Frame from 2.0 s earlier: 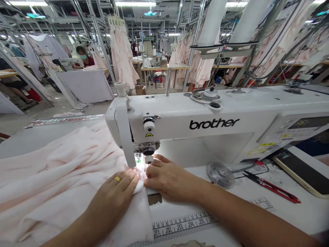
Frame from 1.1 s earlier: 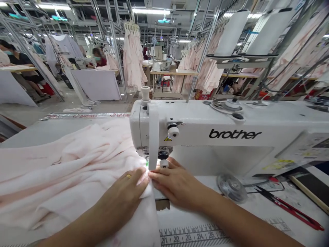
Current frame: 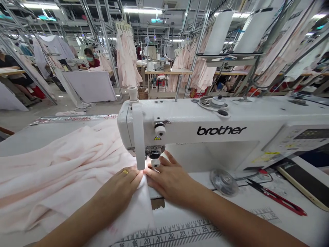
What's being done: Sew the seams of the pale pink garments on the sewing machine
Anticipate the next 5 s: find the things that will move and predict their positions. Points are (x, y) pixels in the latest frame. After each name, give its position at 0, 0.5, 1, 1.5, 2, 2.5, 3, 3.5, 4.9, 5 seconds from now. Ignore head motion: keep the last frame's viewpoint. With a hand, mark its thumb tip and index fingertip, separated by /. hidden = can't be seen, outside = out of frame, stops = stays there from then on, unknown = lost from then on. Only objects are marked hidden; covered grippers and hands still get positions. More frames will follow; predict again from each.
large pale pink printed garment: (75, 175) (72, 177) (70, 172) (67, 175) (70, 174) (74, 173) (72, 173) (65, 169) (69, 166) (68, 166)
left hand: (130, 182)/(144, 176) (134, 178)/(142, 175) (116, 195)/(123, 190) (137, 209)/(142, 197) (127, 177)/(133, 175) (131, 175)/(133, 164) (128, 178)/(139, 179) (130, 175)/(141, 174) (138, 185)/(141, 191) (137, 185)/(140, 192)
right hand: (151, 181)/(146, 174) (151, 186)/(147, 181) (153, 215)/(153, 214) (152, 227)/(157, 221) (149, 225)/(150, 218) (149, 201)/(152, 201) (151, 205)/(156, 202) (148, 203)/(148, 196) (149, 209)/(146, 206) (149, 207)/(148, 205)

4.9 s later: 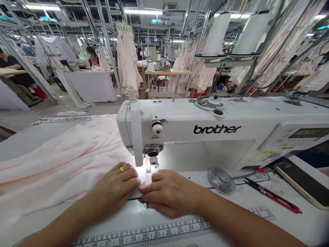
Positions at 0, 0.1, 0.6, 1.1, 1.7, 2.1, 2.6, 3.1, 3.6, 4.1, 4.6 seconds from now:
large pale pink printed garment: (69, 163) (69, 164) (70, 163) (71, 161) (60, 161) (34, 170) outside outside (1, 182) outside outside
left hand: (136, 183)/(139, 189) (136, 183)/(139, 190) (136, 186)/(142, 192) (129, 178)/(142, 172) (133, 170)/(141, 167) (111, 154)/(112, 160) (101, 152)/(103, 157) (68, 213)/(91, 186) (82, 177)/(95, 169) (77, 177)/(92, 178) (70, 207)/(84, 194)
right hand: (147, 206)/(144, 203) (147, 204)/(146, 202) (149, 191)/(144, 187) (147, 189)/(143, 177) (148, 182)/(145, 178) (146, 181)/(143, 179) (97, 197)/(109, 154) (95, 196)/(99, 195) (85, 227)/(89, 188) (88, 226)/(94, 198) (96, 198)/(96, 197)

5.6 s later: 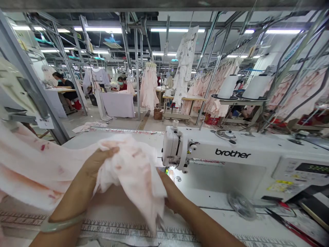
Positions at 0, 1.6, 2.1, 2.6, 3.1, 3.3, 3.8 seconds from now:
large pale pink printed garment: (100, 168) (90, 218) (85, 211) (94, 209) (100, 202) stops
left hand: (121, 152)/(128, 155) (102, 141)/(107, 139) (136, 222)/(138, 191) (126, 246)/(139, 224) (114, 243)/(138, 231) outside/(141, 242) (116, 241)/(135, 236)
right hand: (154, 169)/(142, 176) (164, 209)/(158, 206) outside/(148, 220) outside outside outside outside

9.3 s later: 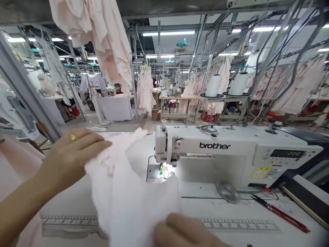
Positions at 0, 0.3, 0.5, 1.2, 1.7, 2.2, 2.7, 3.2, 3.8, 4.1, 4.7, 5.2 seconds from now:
small pale pink bodice piece: (126, 192) (121, 199) (122, 199) (133, 195) (135, 197) (135, 193) (136, 190) (136, 190) (136, 190) (134, 195) (136, 193) (137, 187)
left hand: (106, 152)/(112, 150) (99, 178)/(115, 179) (123, 166)/(134, 167) (145, 192)/(154, 176) (148, 189)/(159, 183) (151, 175)/(161, 172) (152, 174)/(162, 171) (153, 176)/(163, 177) (156, 179)/(162, 178) (158, 176)/(160, 179) (157, 174)/(161, 179) (153, 176)/(164, 175)

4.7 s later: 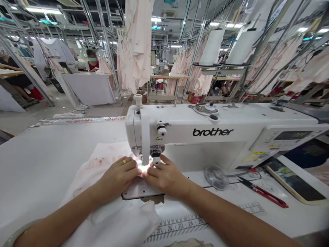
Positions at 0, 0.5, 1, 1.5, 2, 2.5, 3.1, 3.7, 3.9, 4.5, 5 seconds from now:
small pale pink bodice piece: (103, 202) (106, 193) (102, 198) (102, 200) (85, 201) (86, 195) (87, 185) (93, 181) (95, 179) (96, 175) (96, 174)
left hand: (135, 170)/(141, 175) (131, 173)/(145, 169) (130, 169)/(143, 165) (125, 169)/(142, 164) (113, 144)/(122, 143) (127, 185)/(135, 181) (128, 181)/(143, 173) (131, 176)/(144, 171) (133, 181)/(143, 180) (132, 178)/(145, 176) (130, 172)/(142, 166)
right hand: (147, 173)/(146, 176) (144, 193)/(144, 173) (137, 211)/(136, 192) (136, 222)/(135, 217) outside (142, 218)/(134, 198) (142, 190)/(142, 180) (146, 191)/(145, 184) (146, 191)/(145, 183) (146, 188)/(145, 175) (146, 186)/(147, 175)

